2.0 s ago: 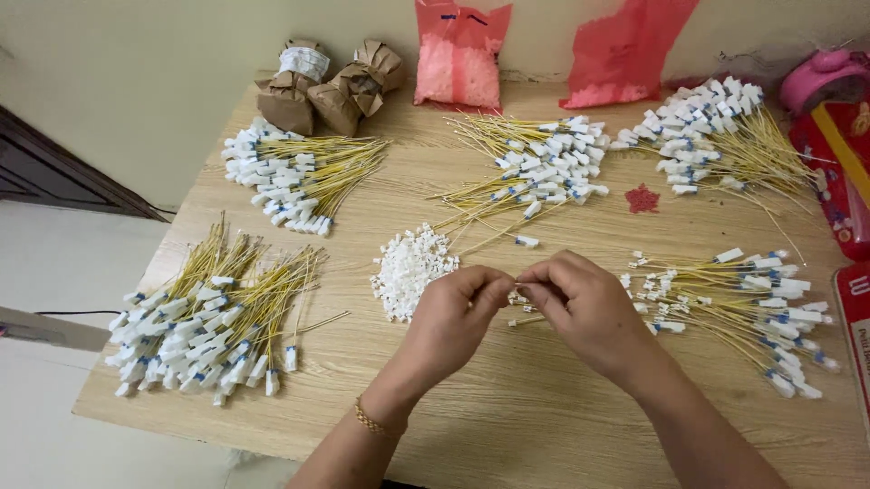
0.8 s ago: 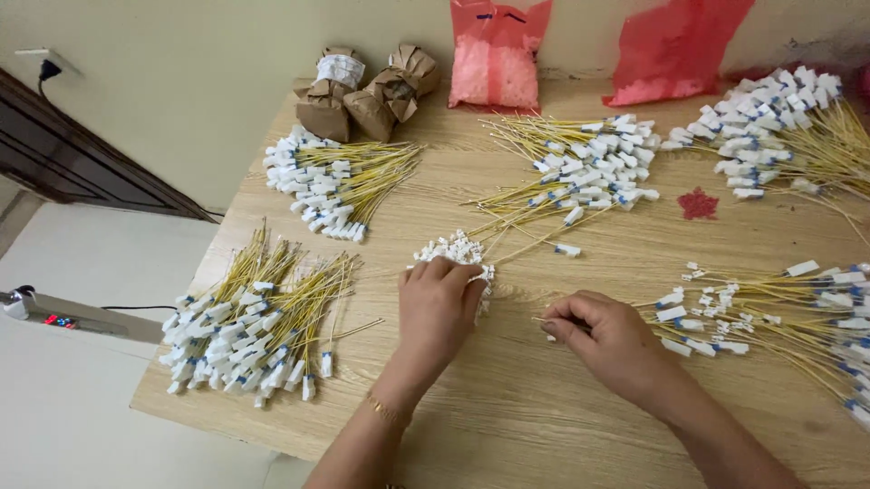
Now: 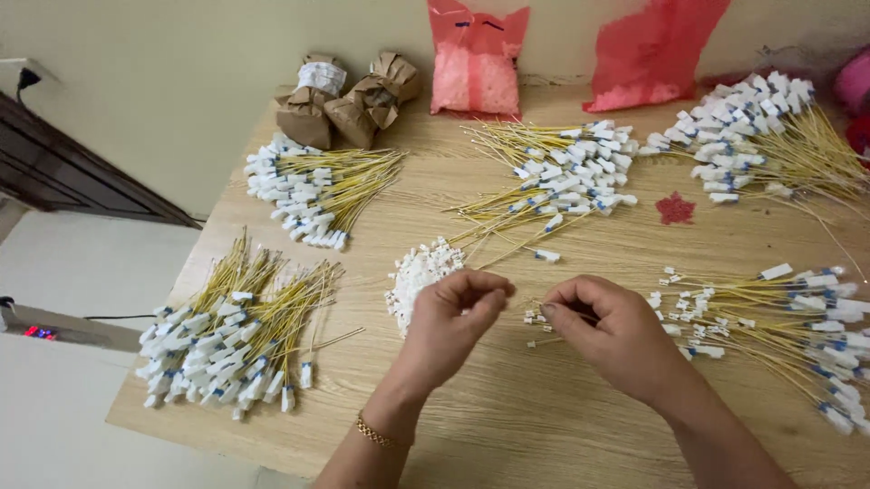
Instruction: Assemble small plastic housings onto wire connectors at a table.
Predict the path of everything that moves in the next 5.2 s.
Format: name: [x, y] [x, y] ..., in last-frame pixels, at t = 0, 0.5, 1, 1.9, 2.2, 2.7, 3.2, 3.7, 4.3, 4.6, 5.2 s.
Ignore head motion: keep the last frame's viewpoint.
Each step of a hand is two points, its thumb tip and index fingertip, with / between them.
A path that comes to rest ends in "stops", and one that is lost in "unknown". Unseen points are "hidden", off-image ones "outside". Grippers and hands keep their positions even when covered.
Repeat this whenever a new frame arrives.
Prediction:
yellow wire with white connector: [542, 307] [530, 319] [524, 326] [529, 322] [530, 324] [552, 325] [593, 338] [590, 341] [590, 341] hidden hidden
yellow wire with white connector: hidden hidden hidden hidden hidden hidden hidden [528, 230] [565, 284] [521, 311] [510, 309]
small white plastic housing: hidden [509, 318] [508, 324] [510, 321] [513, 323] [526, 320] hidden hidden hidden hidden hidden
left hand: [503, 301]/[510, 291] [513, 331]/[514, 301] [508, 334]/[508, 320] [504, 329]/[505, 312] [512, 330]/[512, 311] [522, 328]/[522, 314] [528, 329]/[536, 317] [506, 281]/[499, 246] [487, 302]/[493, 302] [512, 320]/[517, 319] [513, 318]/[516, 313]
right hand: [554, 316]/[547, 317] [541, 330]/[533, 335] [537, 334]/[532, 343] [537, 334]/[536, 331] [536, 336]/[538, 334] [529, 335]/[538, 337] [578, 270]/[582, 262] [559, 235]/[556, 221] [652, 283]/[642, 274] [525, 316]/[518, 314] [524, 313]/[521, 315]

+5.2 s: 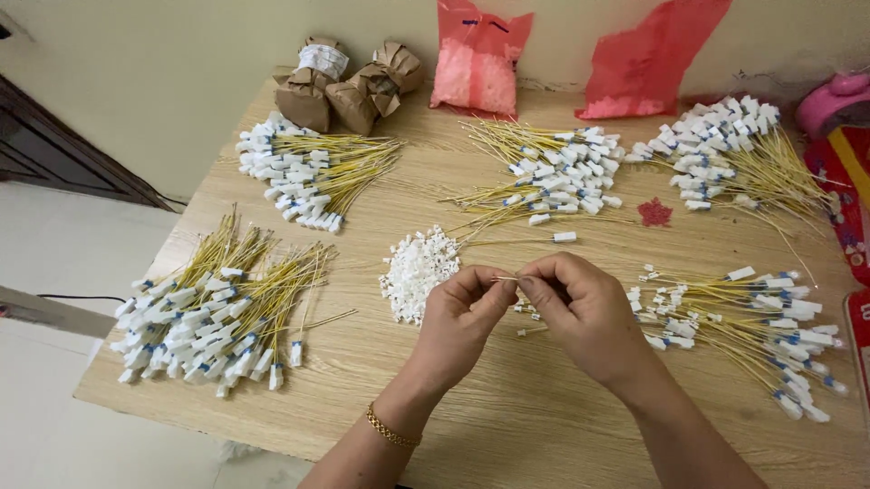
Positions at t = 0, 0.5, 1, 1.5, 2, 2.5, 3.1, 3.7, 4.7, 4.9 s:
yellow wire with white connector: [511, 278] [519, 279] [514, 315] [516, 300] [535, 291] [532, 300] stops
left hand: [513, 287]/[515, 284] [509, 286]/[513, 281] [505, 319]/[505, 325] [472, 280]/[467, 266] [488, 277]/[492, 269] [514, 305]/[515, 288] [518, 301]/[519, 301] [512, 300]/[516, 290] stops
right hand: [525, 282]/[522, 284] [534, 282]/[527, 288] [526, 325]/[519, 321] [532, 312]/[525, 314] [545, 301]/[539, 301] [541, 312]/[538, 317] [539, 312]/[537, 314] [541, 314]/[541, 316] [545, 312]/[548, 318] [546, 313]/[549, 321]

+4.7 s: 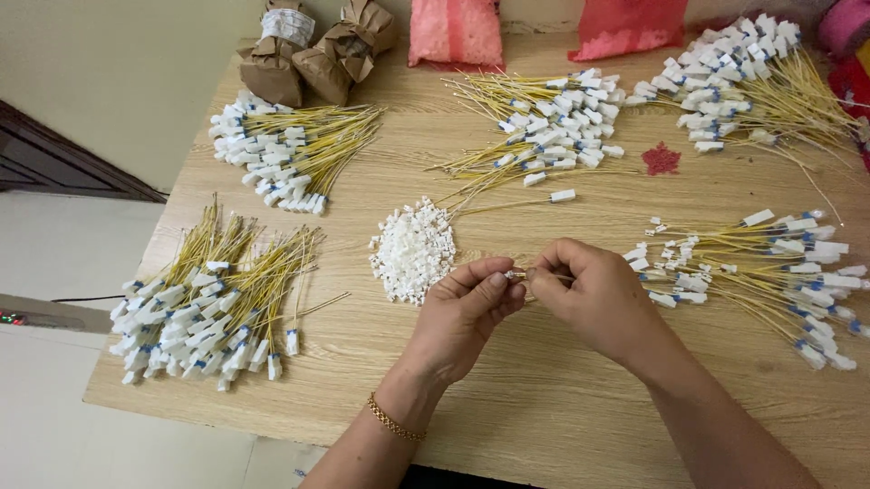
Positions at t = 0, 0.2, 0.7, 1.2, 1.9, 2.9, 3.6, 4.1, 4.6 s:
yellow wire with white connector: [529, 273] [528, 275] [541, 279] [585, 282] hidden hidden hidden hidden hidden
yellow wire with white connector: [515, 204] [515, 204] [515, 204] [524, 200] [561, 263] [541, 265] [534, 274] [541, 276] [532, 283]
left hand: [497, 278]/[505, 261] [499, 279]/[506, 264] [510, 279]/[516, 266] [530, 281]/[538, 270] [561, 271]/[556, 261] [518, 275]/[515, 279] [485, 290]/[491, 285] [500, 285]/[502, 271] [516, 288]/[516, 280]
right hand: [536, 283]/[540, 289] [537, 284]/[541, 293] [531, 283]/[537, 292] [563, 212]/[564, 203] [589, 264]/[577, 262] [560, 265]/[552, 253] [549, 281]/[544, 278] [554, 286]/[551, 288] [548, 297]/[545, 300]

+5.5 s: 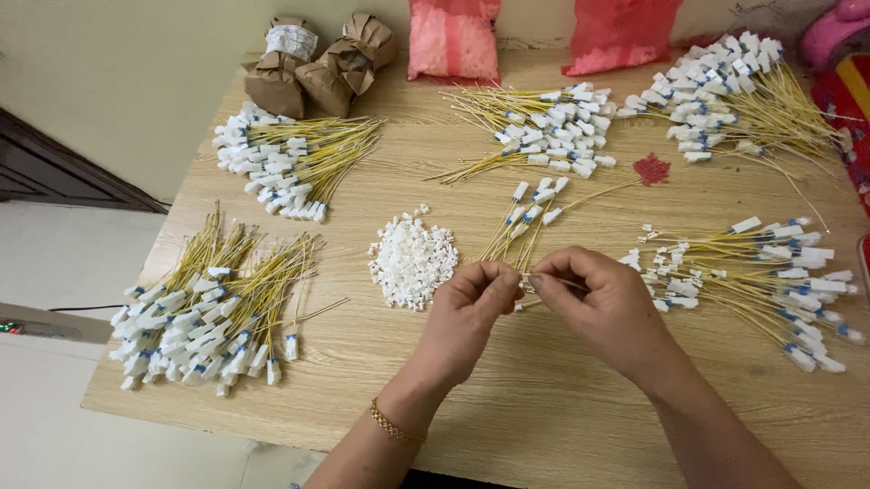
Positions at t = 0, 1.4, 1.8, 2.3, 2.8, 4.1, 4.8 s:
left hand: [515, 276]/[520, 282] [507, 285]/[509, 268] [508, 288]/[512, 272] [510, 281]/[517, 278] [503, 280]/[507, 264] [522, 295]/[529, 282] [523, 286]/[527, 278]
right hand: [540, 283]/[534, 279] [542, 289]/[541, 298] [541, 290]/[542, 299] [541, 288]/[537, 295] [544, 288]/[544, 297] stops

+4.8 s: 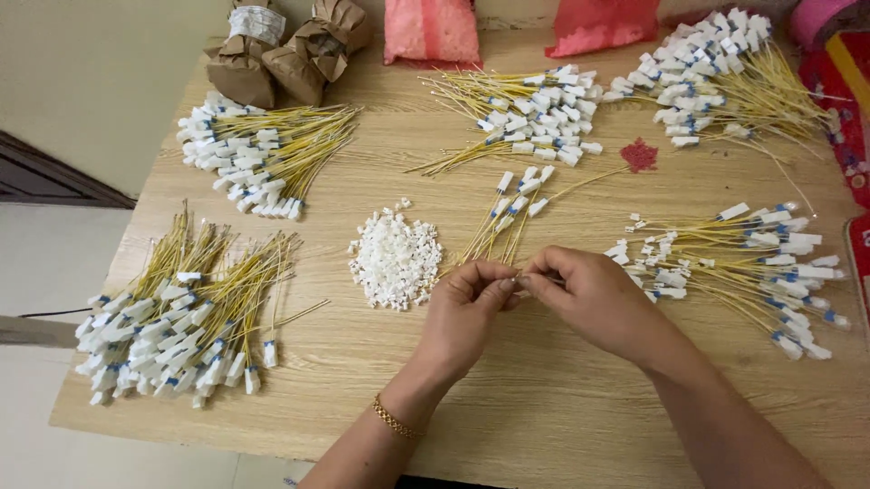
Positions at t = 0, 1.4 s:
left hand: [510, 281]/[514, 272] [542, 273]/[540, 219]
right hand: [534, 286]/[534, 293] [584, 281]/[566, 274]

